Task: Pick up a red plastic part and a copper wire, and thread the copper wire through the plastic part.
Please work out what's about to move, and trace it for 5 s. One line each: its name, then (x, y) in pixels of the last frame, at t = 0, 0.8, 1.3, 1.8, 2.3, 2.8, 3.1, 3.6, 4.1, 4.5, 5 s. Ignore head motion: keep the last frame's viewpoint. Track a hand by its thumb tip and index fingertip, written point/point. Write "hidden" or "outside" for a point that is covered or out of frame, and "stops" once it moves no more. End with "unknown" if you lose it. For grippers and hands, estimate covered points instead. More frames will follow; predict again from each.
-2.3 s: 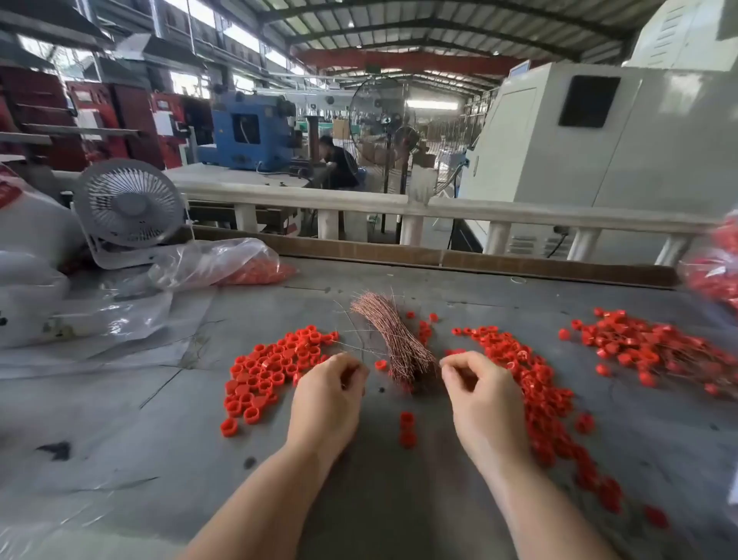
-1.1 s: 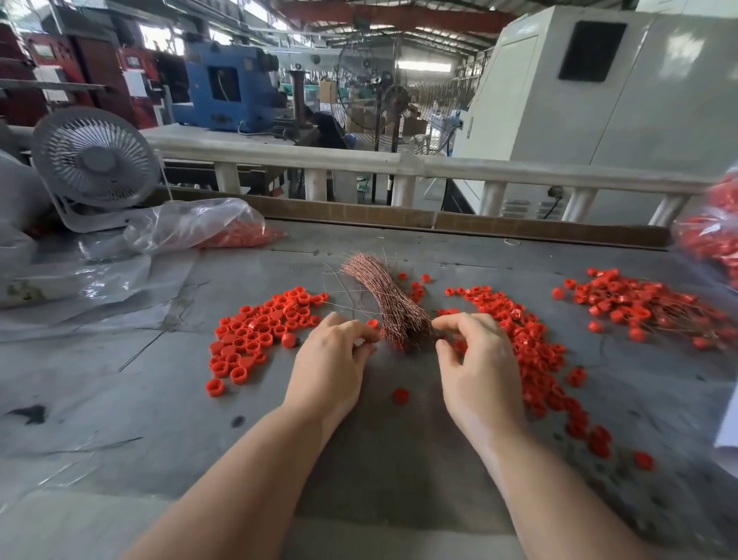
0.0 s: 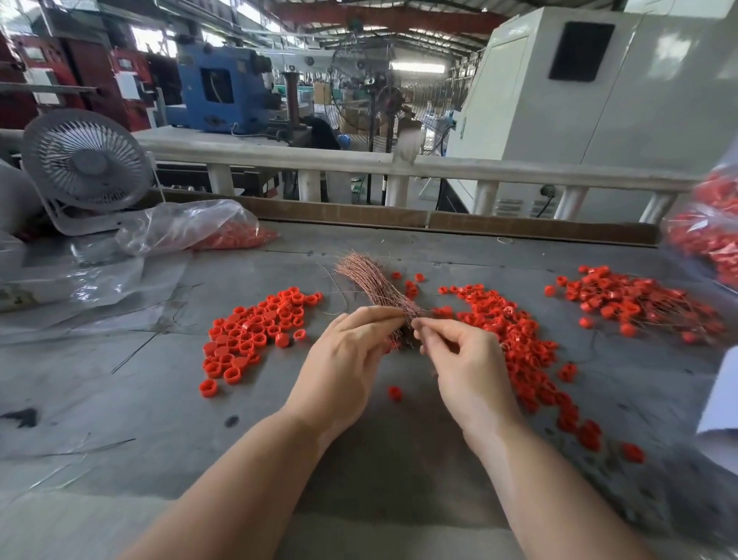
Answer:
red plastic cup-shaped cap: hidden (389, 359) (380, 360) (380, 349) (379, 339) (390, 343) stops
thin copper wire strand: (406, 318) (423, 320) (435, 310) (498, 311) (459, 300) (407, 343) (402, 344) stops
left hand: (381, 342)/(405, 319) (386, 349)/(410, 325) (377, 346)/(396, 319) (357, 340)/(367, 316) (372, 339)/(387, 332) (380, 341)/(396, 331) (387, 339)/(394, 332) (393, 337)/(393, 337) (388, 334)/(389, 332) (388, 338)/(392, 331) (385, 337)/(386, 334)
right hand: (420, 324)/(405, 316) (443, 311)/(437, 304) (468, 299)/(463, 295) (538, 287)/(535, 293) (475, 291)/(467, 299) (416, 344)/(411, 340) (412, 345)/(404, 346) (412, 345)/(404, 346) (406, 345)/(398, 347) stops

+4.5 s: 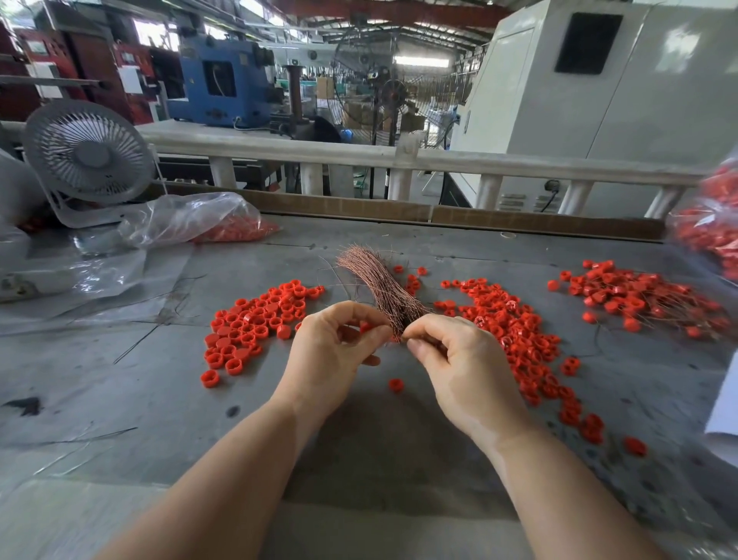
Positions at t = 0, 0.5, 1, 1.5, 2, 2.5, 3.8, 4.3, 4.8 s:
red plastic cup-shaped cap: (394, 338) (391, 337) (382, 328) (386, 320) (388, 322) (393, 326) (391, 323) stops
thin copper wire strand: (402, 339) (399, 340) (408, 331) (410, 326) (402, 328) (404, 332) (404, 327) stops
left hand: (389, 331)/(393, 323) (386, 330)/(387, 327) (379, 332)/(395, 310) (382, 328)/(393, 308) (381, 330)/(392, 310) (384, 333)/(399, 319) (382, 331)/(401, 313) stops
right hand: (409, 338)/(399, 342) (406, 341)/(398, 344) (419, 330)/(409, 333) (421, 326)/(413, 327) (414, 329)/(403, 329) (409, 332)/(401, 330) (410, 328)/(399, 326) (408, 326)/(405, 327) (395, 329)/(394, 334)

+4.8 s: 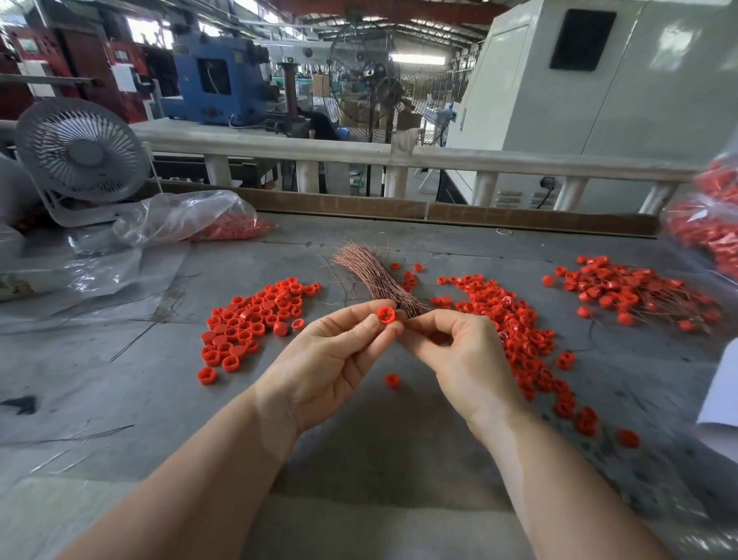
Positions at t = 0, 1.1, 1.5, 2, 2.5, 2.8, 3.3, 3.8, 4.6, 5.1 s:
red plastic cup-shaped cap: (385, 314) (371, 308) (371, 308) (377, 309) (383, 310) stops
small red plastic insert: (392, 380) (403, 347) (407, 336) (415, 320) (415, 319) (417, 317) (413, 318) (414, 319) (414, 320) (409, 324)
thin copper wire strand: (398, 320) (348, 294) stops
left hand: (378, 322)/(398, 306) (368, 314)/(383, 302) (367, 316)/(382, 301) (371, 316)/(386, 302) (376, 317)/(393, 302) stops
right hand: (390, 324)/(390, 328) (378, 374)/(378, 366) (403, 333)/(401, 333) (415, 318)/(413, 320) (413, 317)/(409, 320) (416, 314)/(413, 315) (410, 316)/(409, 316) (410, 316)/(408, 320) (411, 318)/(409, 319) (406, 323)/(404, 328)

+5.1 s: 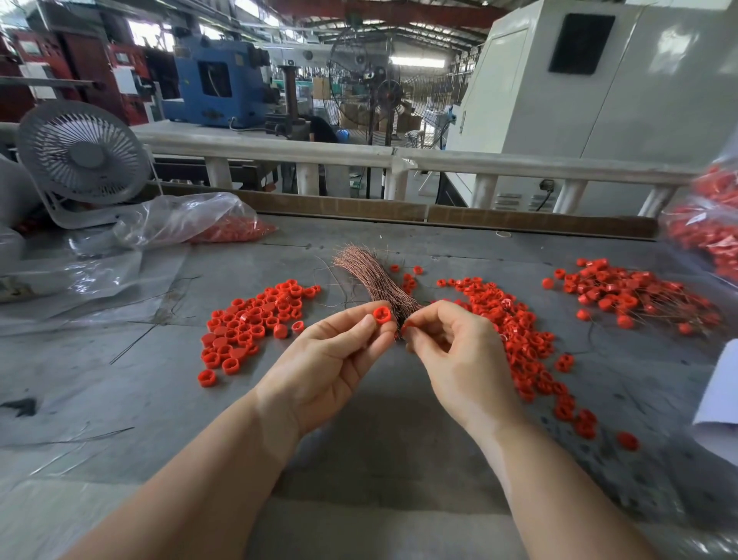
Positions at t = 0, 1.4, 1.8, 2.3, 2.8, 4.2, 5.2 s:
small red plastic insert: (407, 328) (419, 316) (419, 315) (402, 325) (399, 325) (398, 321) (409, 310)
left hand: (374, 324)/(392, 307) (380, 319)/(395, 310) (380, 322)/(395, 313) (384, 329)/(398, 317) (386, 327)/(397, 316) (392, 325)/(405, 307) (386, 321)/(396, 309)
right hand: (404, 326)/(402, 331) (416, 320)/(416, 304) (417, 317)/(415, 304) (403, 321)/(402, 317) (401, 326)/(397, 322) (401, 322)/(403, 328) (410, 314)/(410, 317)

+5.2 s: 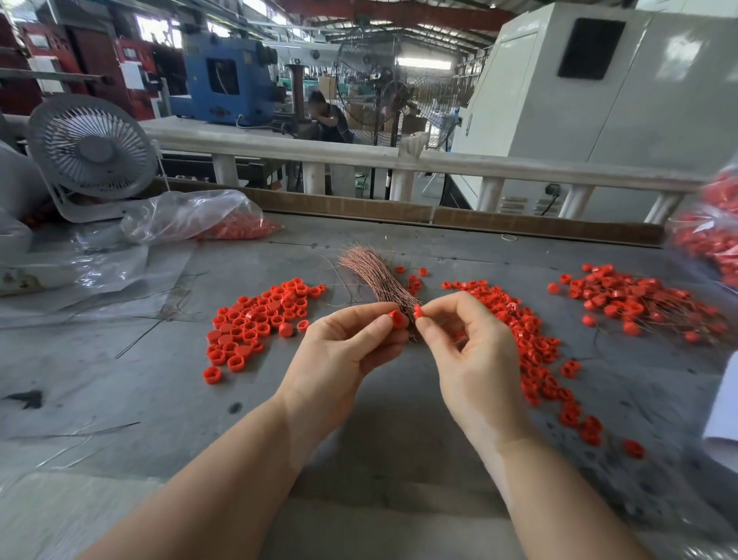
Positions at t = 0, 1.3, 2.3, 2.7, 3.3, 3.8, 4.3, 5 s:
red plastic cup-shaped cap: (398, 319) (393, 314) (405, 319) (388, 308) (386, 309) (386, 310) (394, 318) (395, 319)
small red plastic insert: (417, 312) (420, 314) (412, 327) (409, 332) (397, 375) stops
left hand: (393, 323)/(403, 311) (387, 320)/(404, 309) (399, 322)/(414, 314) (381, 312)/(399, 305) (380, 313)/(398, 303) (382, 316)/(395, 304) (389, 328)/(403, 310) (386, 321)/(402, 311)
right hand: (417, 316)/(417, 318) (417, 317)/(419, 318) (402, 336)/(401, 341) (407, 336)/(408, 340) (413, 326)/(395, 307) (405, 332)/(397, 326) (407, 332)/(402, 335) (410, 331)/(403, 332)

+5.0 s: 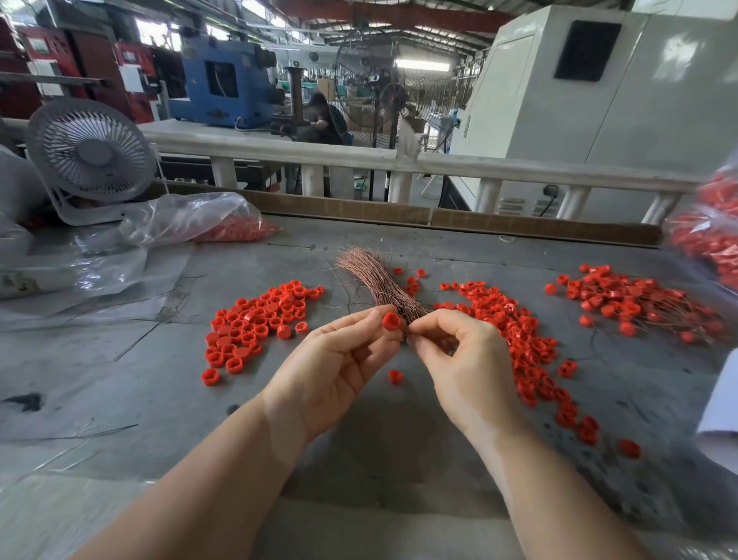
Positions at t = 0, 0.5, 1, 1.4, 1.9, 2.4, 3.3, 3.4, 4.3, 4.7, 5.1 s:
red plastic cup-shaped cap: (392, 321) (392, 324) (395, 325) (393, 325) (395, 325) (395, 317) (392, 317) (390, 316) (376, 309) (393, 317) (395, 316)
small red plastic insert: (394, 376) (394, 376) (394, 376) (394, 376) (394, 376) (394, 376) (394, 376) (394, 376) (397, 339) (407, 315) (403, 316)
left hand: (383, 323)/(399, 312) (383, 330)/(401, 314) (382, 325)/(402, 317) (386, 333)/(403, 319) (387, 339)/(404, 315) (387, 327)/(405, 305) (387, 322)/(401, 309) (386, 321)/(400, 308) (373, 316)/(379, 299) (392, 325)/(401, 308) (394, 323)/(402, 307)
right hand: (407, 332)/(400, 333) (408, 335)/(400, 336) (409, 336)/(401, 336) (410, 336)/(400, 336) (408, 335)/(399, 334) (399, 327)/(402, 328) (388, 338)/(394, 344) (389, 339)/(391, 343) (403, 333)/(398, 339) (412, 314)/(409, 314) (406, 317)/(402, 316)

